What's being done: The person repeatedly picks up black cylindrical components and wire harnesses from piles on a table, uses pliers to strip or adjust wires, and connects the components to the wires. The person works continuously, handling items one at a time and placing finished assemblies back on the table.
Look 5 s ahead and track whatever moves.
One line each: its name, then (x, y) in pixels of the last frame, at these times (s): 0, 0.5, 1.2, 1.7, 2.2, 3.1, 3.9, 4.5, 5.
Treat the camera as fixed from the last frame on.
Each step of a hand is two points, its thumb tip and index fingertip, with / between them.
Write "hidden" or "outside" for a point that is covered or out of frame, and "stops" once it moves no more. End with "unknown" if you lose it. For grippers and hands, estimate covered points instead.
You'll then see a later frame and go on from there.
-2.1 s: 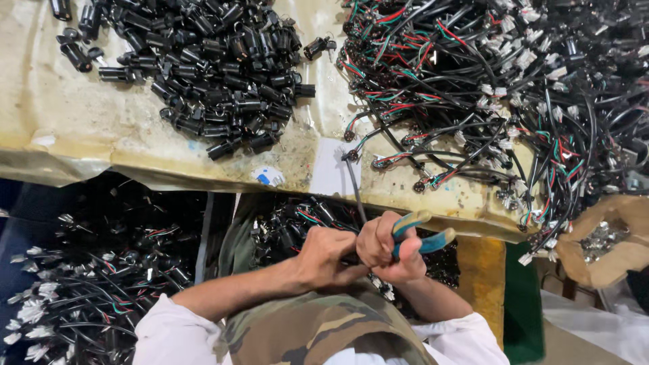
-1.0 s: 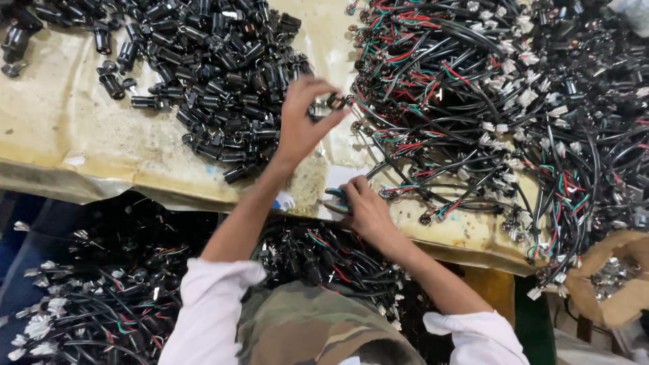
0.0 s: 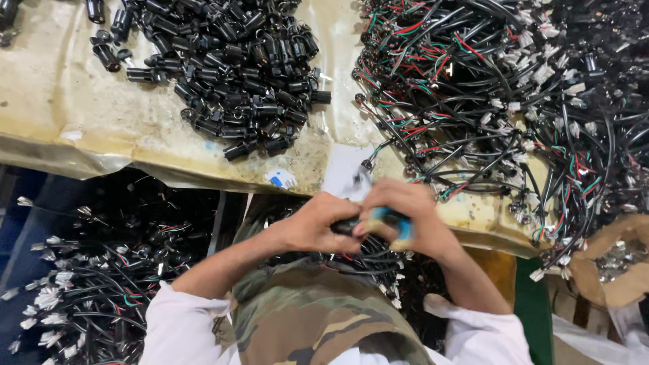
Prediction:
blue-handled pliers: (389, 221) (458, 257) (442, 230) (378, 183) (369, 168) (432, 207) (440, 243) (413, 178) (341, 185)
black cylindrical switch: (345, 226) (364, 263) (368, 247) hidden hidden hidden hidden hidden hidden
black wire harness: (359, 187) (369, 203) (383, 188) hidden hidden hidden hidden hidden hidden
black cylindrical switch: (319, 97) (319, 97) (319, 97) (319, 97) (331, 108) (341, 196) (367, 266) hidden hidden
black wire harness: hidden hidden hidden hidden (388, 136) (397, 154) (389, 282) (365, 252) hidden
left hand: (358, 242)/(358, 225) (372, 272)/(368, 253) (384, 264)/(374, 246) (315, 267)/(340, 245) (343, 121)/(329, 103) (353, 208)/(357, 191) (378, 280)/(367, 266) (334, 267)/(354, 244) (262, 159)/(251, 140)
right hand: (374, 229)/(381, 211) (486, 286)/(430, 266) (453, 230)/(421, 238) (377, 179)/(372, 168) (375, 182)/(374, 162) (375, 199)/(391, 189) (453, 253)/(416, 255) (417, 188)/(415, 166) (347, 188)/(347, 169)

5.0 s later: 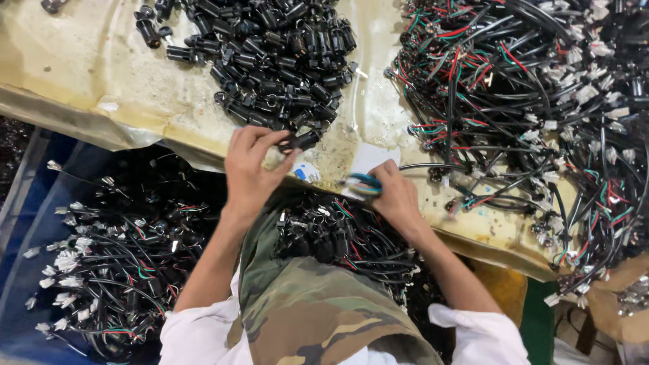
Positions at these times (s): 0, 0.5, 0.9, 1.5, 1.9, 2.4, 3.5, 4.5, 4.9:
blue-handled pliers: (364, 186) (377, 183) (436, 217) (373, 192) (380, 200) (400, 231) (414, 89) (370, 176) (384, 172)
black cylindrical switch: (290, 143) (341, 174) (344, 185) (340, 182) (347, 180) (357, 226) hidden hidden hidden
black wire harness: (426, 166) (424, 158) (424, 171) (401, 166) (401, 170) (404, 175) (381, 270) hidden hidden
black cylindrical switch: (307, 140) (307, 140) (307, 140) (307, 140) (307, 140) (307, 140) (307, 140) (342, 175) (338, 192)
black wire harness: hidden hidden hidden hidden hidden hidden hidden (414, 150) (421, 131)
left hand: (289, 153)/(281, 133) (331, 162)/(350, 176) (341, 169)/(351, 182) (338, 170)/(344, 179) (355, 185)/(354, 175) (368, 251)/(370, 234) (342, 261)/(362, 245) (353, 189)/(342, 164) (362, 210)/(356, 185)
right hand: (370, 189)/(372, 170) (367, 193)/(378, 180) (400, 209)/(410, 204) (349, 203)/(355, 197) (347, 205)/(357, 202) (385, 238)/(384, 226) (386, 102)/(403, 105) (368, 185)/(375, 171) (366, 179)/(376, 167)

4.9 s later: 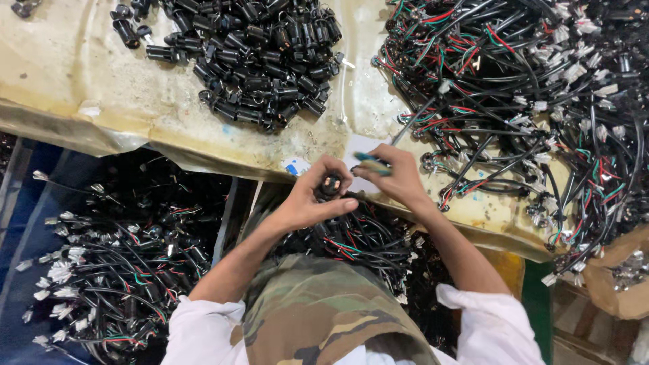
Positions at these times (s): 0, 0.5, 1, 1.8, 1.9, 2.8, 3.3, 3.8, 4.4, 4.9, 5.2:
blue-handled pliers: (374, 164) (378, 202) (444, 258) (375, 155) (375, 158) (395, 200) (455, 247) (445, 147) (444, 148) (487, 2) (599, 49)
black cylindrical switch: (329, 187) (346, 215) (372, 266) hidden hidden hidden hidden hidden hidden hidden hidden
black wire harness: (411, 122) (367, 162) (410, 202) hidden hidden hidden hidden hidden hidden hidden hidden
black cylindrical switch: (313, 105) (313, 105) (313, 105) (317, 102) (322, 104) (362, 209) (382, 252) (337, 248) hidden hidden hidden
black wire harness: hidden hidden hidden (414, 131) (416, 132) (392, 151) (408, 186) (380, 262) (375, 258) hidden hidden
black wire harness: hidden hidden hidden hidden hidden hidden hidden (412, 96) (375, 92) stops
left hand: (353, 204)/(346, 179) (359, 229)/(350, 216) (391, 276)/(379, 264) (307, 112)/(315, 95) (313, 113)/(319, 95) (371, 226)/(370, 212) (397, 261)/(392, 246) (348, 264)/(351, 249) (334, 257)/(357, 238) (329, 269)/(354, 243) (320, 120)/(320, 98)
right hand: (357, 172)/(366, 159) (356, 207)/(367, 202) (444, 269)/(411, 266) (362, 165)/(380, 152) (369, 167)/(381, 151) (371, 207)/(389, 198) (453, 261)/(418, 251) (442, 160)/(456, 148) (427, 149)/(449, 144) (454, 4)/(466, 11) (537, 53)/(524, 49)

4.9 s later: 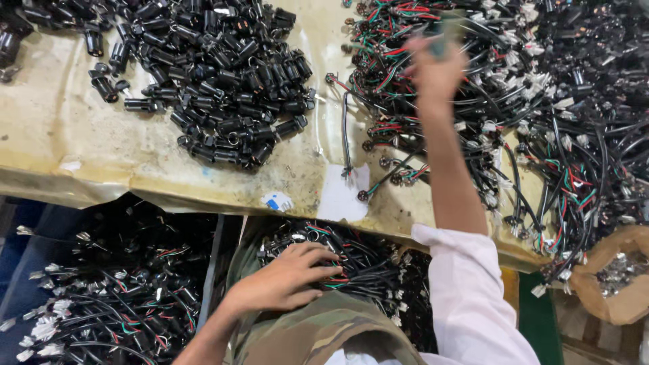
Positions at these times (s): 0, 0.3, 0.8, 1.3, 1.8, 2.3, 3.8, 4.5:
blue-handled pliers: (442, 39) (538, 78) (334, 200) (437, 227) (429, 262) (445, 227) (348, 198) (381, 205)
black cylindrical switch: (289, 127) (289, 123) (307, 145) (337, 218) (345, 252) (358, 273) hidden hidden
black wire harness: hidden (445, 136) (380, 166) (407, 180) (372, 196) (365, 214) hidden hidden
black cylindrical switch: hidden hidden hidden hidden hidden hidden (307, 160) (330, 229)
black wire harness: hidden hidden hidden hidden hidden hidden (385, 175) (378, 187)
left hand: (317, 298)/(340, 270) (299, 154)/(297, 134) (319, 152)/(308, 133) (351, 232)/(351, 210) (357, 265)/(356, 249) (368, 292)/(362, 274) (317, 173)/(308, 150) (348, 236)/(349, 225)
right hand: (414, 42)/(425, 47) (486, 84)/(475, 81) (340, 209)/(343, 191) (376, 226)/(388, 208) (386, 264)/(396, 243) (452, 239)/(422, 251) (343, 211)/(349, 197) (357, 217)/(366, 206)

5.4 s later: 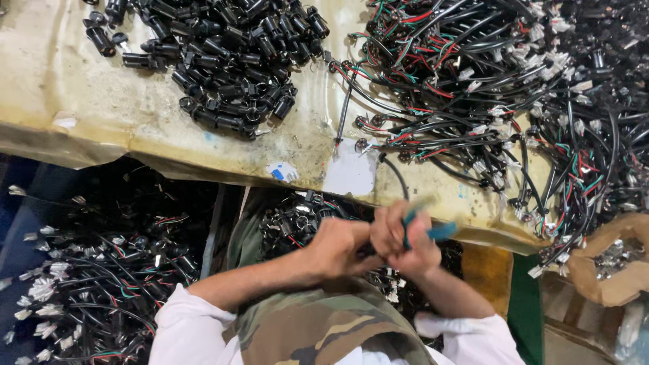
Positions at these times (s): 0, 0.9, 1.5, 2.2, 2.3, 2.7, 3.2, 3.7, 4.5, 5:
blue-handled pliers: (424, 225) (360, 156) (464, 181) (420, 88) (483, 73) (354, 165) (345, 162) (382, 213) (438, 228) (347, 155)
black cylindrical switch: hidden hidden hidden (335, 135) (334, 147) (325, 153) (313, 166) (338, 220) (361, 239) hidden
black wire harness: hidden hidden hidden hidden hidden (399, 103) (392, 126) (354, 158) (365, 168) hidden
left hand: (382, 263)/(374, 245) (325, 57)/(339, 34) (319, 68)/(322, 60) (346, 150)/(342, 120) (346, 165)/(340, 134) (337, 164)/(328, 139) (317, 159)/(324, 168) (350, 240)/(346, 226) (376, 257)/(366, 241) (331, 121)/(333, 109)
right hand: (421, 231)/(403, 239) (353, 164)/(371, 155) (457, 189)/(449, 178) (417, 93)/(420, 79) (462, 73)/(466, 66) (348, 163)/(354, 152) (355, 176)/(351, 158) (363, 222)/(370, 206) (442, 223)/(411, 234) (351, 169)/(353, 150)

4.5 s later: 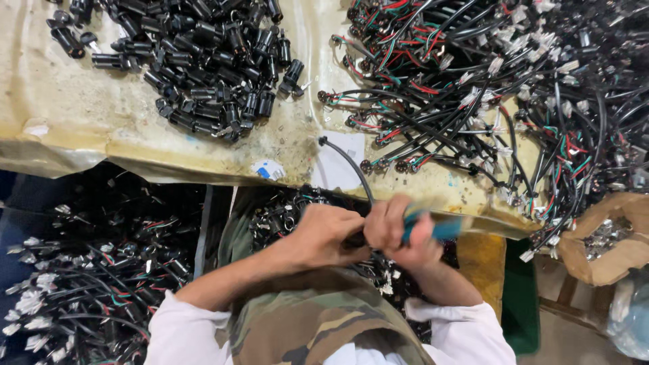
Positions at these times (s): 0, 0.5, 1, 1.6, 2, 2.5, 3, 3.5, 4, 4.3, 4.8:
blue-handled pliers: (429, 227) (338, 154) (338, 170) (368, 205) (426, 222) (389, 87) (464, 126) (350, 157) (364, 168) (372, 213) (383, 204)
black cylindrical switch: (292, 75) (292, 75) (301, 132) (332, 215) (355, 253) hidden hidden hidden hidden hidden hidden
black wire harness: hidden (383, 129) (373, 131) (337, 164) (355, 180) (352, 262) hidden hidden hidden hidden hidden
black cylindrical switch: hidden hidden hidden hidden hidden hidden (271, 100) (307, 158) (321, 174) (336, 222) (335, 213)
black wire harness: hidden hidden hidden hidden hidden hidden (429, 152) (394, 133) (391, 136) (336, 155) (353, 166)
left hand: (369, 257)/(359, 241) (320, 121)/(322, 109) (310, 146)/(314, 126) (348, 236)/(343, 219) (368, 268)/(357, 254) (318, 278)/(338, 258) (285, 113)/(267, 97) (316, 162)/(311, 139) (335, 189)/(336, 171) (348, 238)/(350, 224) (353, 226)/(350, 210)
right hand: (432, 223)/(402, 233) (343, 168)/(344, 148) (331, 171)/(347, 162) (333, 220)/(348, 202) (444, 231)/(405, 241) (379, 108)/(386, 101) (438, 118)/(438, 120) (360, 171)/(363, 148) (349, 176)/(356, 161) (357, 215)/(357, 206) (352, 215)/(368, 200)

